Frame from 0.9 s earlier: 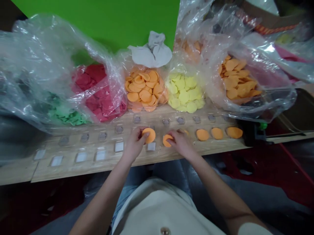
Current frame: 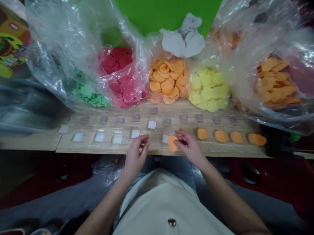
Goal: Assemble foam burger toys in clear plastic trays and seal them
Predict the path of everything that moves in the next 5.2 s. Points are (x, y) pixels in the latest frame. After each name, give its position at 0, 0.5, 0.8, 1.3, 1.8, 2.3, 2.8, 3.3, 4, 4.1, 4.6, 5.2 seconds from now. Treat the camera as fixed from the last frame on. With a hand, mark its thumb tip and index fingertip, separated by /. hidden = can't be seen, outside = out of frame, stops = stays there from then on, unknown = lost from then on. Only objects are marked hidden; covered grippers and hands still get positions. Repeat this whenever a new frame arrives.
orange foam disc: (173, 144) (165, 139) stops
bunch of orange foam discs: hidden hidden hidden (176, 56) (142, 129) (121, 145) (118, 145) (115, 143) (109, 147) (112, 149) (105, 156) (100, 156)
stuck-together orange foam pieces: hidden hidden hidden hidden hidden hidden hidden hidden (119, 138) (122, 139) (122, 146) (110, 139)
left hand: (151, 145)/(151, 137) (162, 153)/(167, 142) (164, 151)/(164, 140) (146, 101)/(153, 99) (143, 130)/(147, 123) (118, 143)/(122, 132) (116, 145)/(116, 133) (113, 145)/(112, 133) (107, 148)/(113, 143) (112, 147)/(118, 143) (106, 155)/(117, 143) (101, 158)/(109, 140)
right hand: (176, 141)/(175, 134) (171, 128)/(169, 126) (157, 84)/(157, 68) (181, 51)/(182, 51) (147, 125)/(147, 124) (152, 124)/(153, 121) (150, 124)/(149, 120) (131, 137)/(133, 134) (120, 136)/(121, 131) (121, 141)/(121, 136) (123, 152)/(116, 142) (125, 143)/(129, 132)

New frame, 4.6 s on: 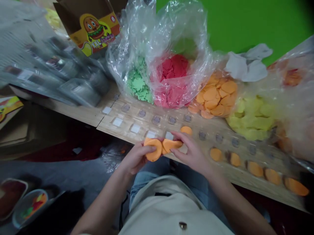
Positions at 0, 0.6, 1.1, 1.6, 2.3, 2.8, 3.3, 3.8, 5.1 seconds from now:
bunch of orange foam discs: (154, 149) (155, 149) (166, 155) (166, 156) (133, 176) (115, 169) (126, 159) (167, 148) (122, 143)
stuck-together orange foam pieces: (172, 145) (166, 136) (173, 140) (175, 140) (152, 161) hidden hidden hidden hidden
orange foam disc: hidden hidden hidden hidden hidden hidden hidden (175, 131) (158, 132)
left hand: (157, 149)/(163, 141) (159, 152)/(162, 136) (172, 159)/(171, 140) (169, 159)/(169, 139) (134, 175)/(141, 159) (117, 167)/(118, 159) (121, 159)/(125, 152) (167, 147)/(169, 141) (133, 141)/(130, 138)
right hand: (173, 151)/(169, 140) (177, 144)/(182, 135) (181, 139)/(175, 143) (185, 137)/(176, 136) (156, 154)/(156, 151) (138, 163)/(136, 153) (137, 162)/(137, 152) (177, 139)/(177, 136) (156, 133)/(158, 133)

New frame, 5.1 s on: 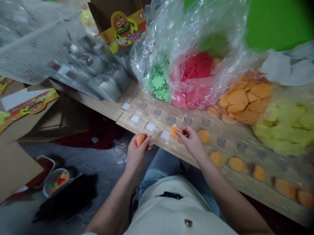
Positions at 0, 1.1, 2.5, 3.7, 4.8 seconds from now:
bunch of orange foam discs: (140, 140) (145, 140) (153, 134) hidden hidden
orange foam disc: (175, 133) (186, 135) stops
left hand: (152, 139)/(148, 135) (144, 143)/(149, 136) (150, 134)/(155, 131) (165, 136)/(170, 130) (191, 109)/(202, 108)
right hand: (175, 133)/(175, 134) (165, 135)/(164, 134) (154, 135)/(153, 135) (223, 103)/(225, 99) (218, 106)/(220, 105)

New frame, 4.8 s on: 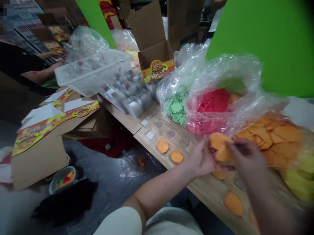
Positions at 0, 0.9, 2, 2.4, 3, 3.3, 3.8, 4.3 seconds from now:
bunch of orange foam discs: (221, 146) (137, 150) (129, 138) (140, 122) (144, 123) (228, 148) hidden hidden
orange foam disc: hidden (149, 126) (150, 134) stops
left hand: (206, 139)/(218, 141) (138, 145)/(142, 140) (131, 128)/(132, 124) (141, 129)/(142, 126) (143, 129)/(143, 123) (220, 168)/(231, 154) (292, 189)/(304, 187) outside
right hand: (234, 142)/(236, 141) (147, 124)/(148, 122) (140, 118)/(141, 117) (144, 118)/(145, 119) (150, 129)/(147, 131) (224, 149)/(218, 153) outside outside

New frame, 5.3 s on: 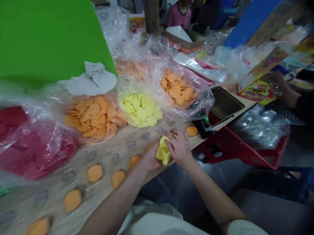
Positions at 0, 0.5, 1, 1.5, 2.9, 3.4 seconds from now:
bunch of yellow foam slices: (163, 151) (173, 142) (184, 136) (178, 135) (143, 146) hidden
left hand: (163, 137)/(173, 144) (178, 140)/(177, 140) (182, 135)/(183, 135) (185, 133)/(185, 132) (145, 144)/(144, 141) (151, 148)/(153, 145)
right hand: (168, 140)/(165, 131) (196, 126)/(196, 121) (194, 127)/(193, 127) (188, 132)/(186, 128) (169, 141)/(164, 134) (161, 149)/(158, 146)

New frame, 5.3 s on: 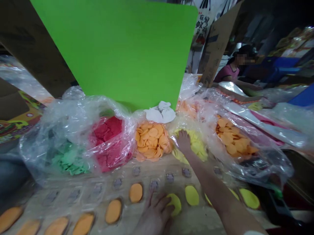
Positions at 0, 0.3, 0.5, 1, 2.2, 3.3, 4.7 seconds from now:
bunch of yellow foam slices: hidden hidden hidden (157, 202) outside (118, 209) (115, 209)
left hand: (172, 219)/(174, 208) (171, 214)/(176, 206) (167, 215)/(172, 208) (149, 184)/(163, 181) outside/(152, 226) (114, 209)/(121, 209) (108, 207)/(114, 204)

